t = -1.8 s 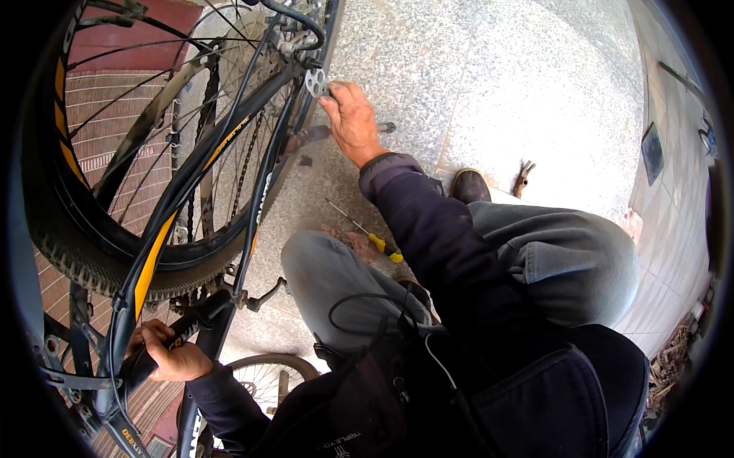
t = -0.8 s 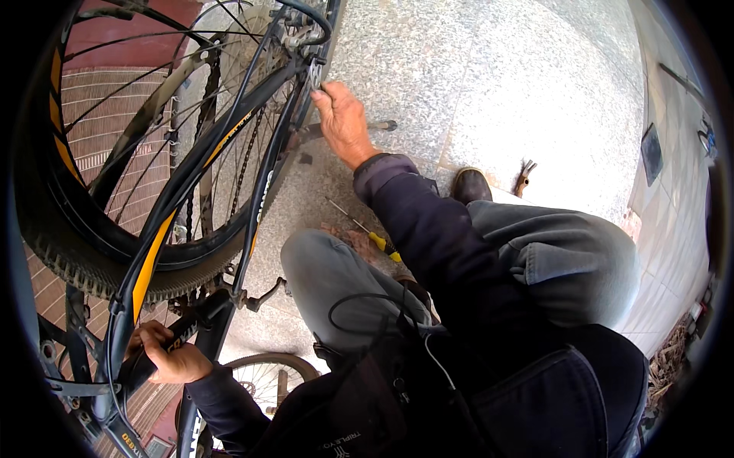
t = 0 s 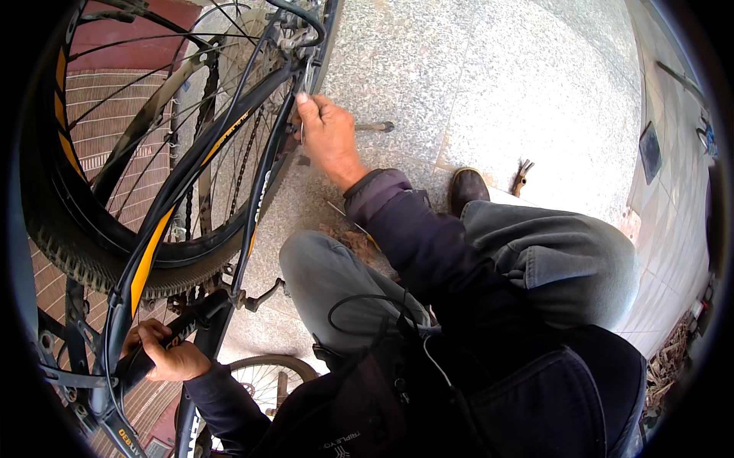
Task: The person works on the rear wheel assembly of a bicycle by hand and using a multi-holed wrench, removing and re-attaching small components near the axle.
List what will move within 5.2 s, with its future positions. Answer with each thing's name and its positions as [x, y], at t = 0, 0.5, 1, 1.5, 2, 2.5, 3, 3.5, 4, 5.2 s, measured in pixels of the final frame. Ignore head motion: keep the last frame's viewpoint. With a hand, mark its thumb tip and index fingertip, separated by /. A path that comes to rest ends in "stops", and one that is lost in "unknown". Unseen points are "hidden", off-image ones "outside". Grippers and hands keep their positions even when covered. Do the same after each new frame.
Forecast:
multi-holed metal wrench: [307, 87] [308, 87] [326, 84] [333, 85] [327, 81] [319, 75] [319, 77] [325, 78] [319, 79] [320, 83]
right hand: [300, 99]/[303, 117] [303, 104]/[310, 117] [324, 99]/[329, 99] [336, 96]/[342, 82] [331, 95]/[336, 79] [323, 87]/[328, 67] [318, 88]/[324, 71] [324, 89]/[331, 72] [321, 90]/[327, 73] [309, 96]/[321, 94]

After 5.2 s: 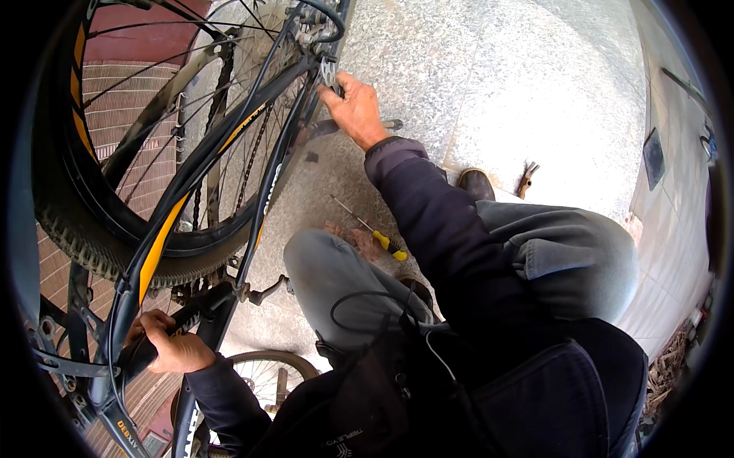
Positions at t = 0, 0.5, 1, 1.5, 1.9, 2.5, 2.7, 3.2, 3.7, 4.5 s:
multi-holed metal wrench: [331, 79] [329, 78] [327, 83] [330, 85] [330, 80] [324, 79] [326, 79] [340, 88] [384, 73] [377, 24]
left hand: [145, 312]/[144, 324] [146, 316]/[146, 327] [148, 313]/[147, 327] [152, 311]/[145, 320] [151, 313]/[147, 321] [144, 312]/[145, 321] [146, 313]/[148, 322] [151, 310]/[147, 315] [151, 303]/[151, 309] [145, 296]/[143, 305]
right hand: [320, 92]/[332, 91] [321, 93]/[328, 93] [319, 100]/[323, 93] [321, 93]/[329, 94] [319, 96]/[324, 97] [291, 104]/[326, 95] [290, 105]/[326, 94] [333, 100]/[343, 93] [380, 88]/[378, 85] [387, 29]/[381, 21]

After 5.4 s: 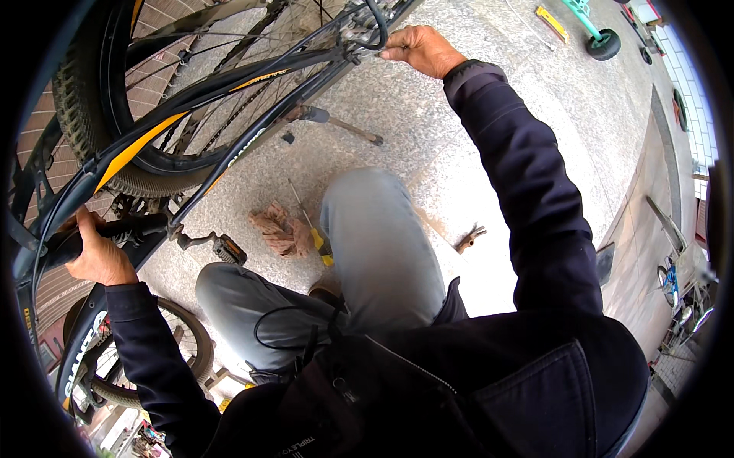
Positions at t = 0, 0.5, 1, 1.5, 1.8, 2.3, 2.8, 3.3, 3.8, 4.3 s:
multi-holed metal wrench: [383, 48] [374, 55] [376, 54] [375, 55] [374, 53] [372, 59] [379, 58] [383, 63] [381, 53] [375, 58]
right hand: [383, 57]/[380, 47] [380, 62]/[378, 53] [379, 62]/[375, 55] [377, 65]/[372, 58] [374, 64]/[368, 54] [367, 72]/[367, 62] [360, 65]/[372, 58] [366, 64]/[378, 59] [364, 51]/[376, 48] [364, 59]/[374, 57]

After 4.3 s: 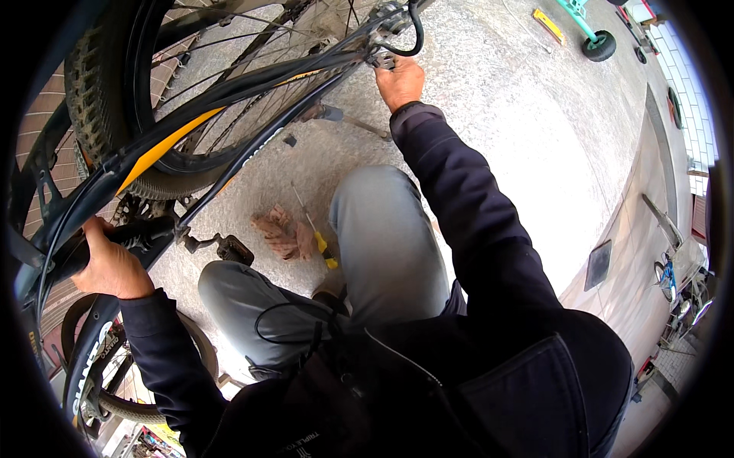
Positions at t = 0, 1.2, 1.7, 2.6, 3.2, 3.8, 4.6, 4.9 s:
multi-holed metal wrench: [385, 61] [369, 134] [365, 140] [106, 94] [81, 101] [89, 60] [108, 100] [137, 90]
black and yellow Giant bicycle: [130, 234] [123, 230] [125, 231] [77, 239] [97, 224] [95, 316] [87, 305] [92, 293]
left hand: [85, 206]/[91, 214] [78, 197]/[84, 206] [80, 198]/[88, 209] [93, 180]/[78, 188] [98, 180]/[81, 189] [182, 425]/[188, 430] [145, 402]/[150, 415] [162, 406]/[159, 415]
right hand: [375, 61]/[384, 60] [355, 133]/[367, 141] [350, 140]/[357, 141] [76, 76]/[65, 49] [79, 112]/[58, 94] [64, 114]/[91, 45] [79, 112]/[87, 65] [112, 90]/[106, 58]

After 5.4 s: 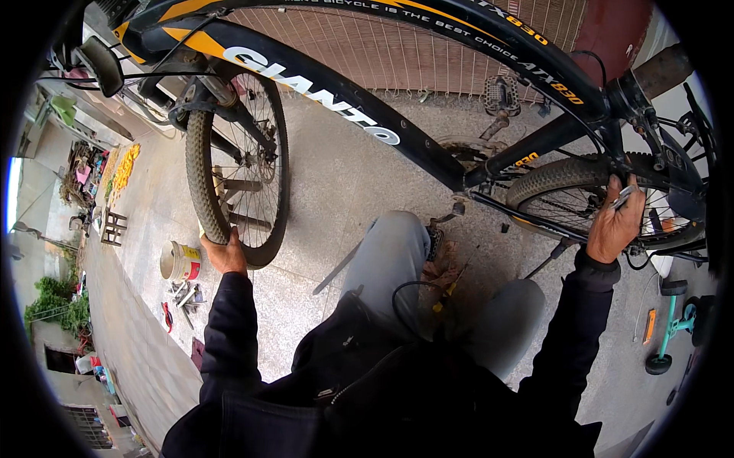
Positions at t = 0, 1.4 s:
black and yellow Giant bicycle: [512, 155] [487, 161]
left hand: [234, 228]/[209, 227] [182, 131]/[166, 126]

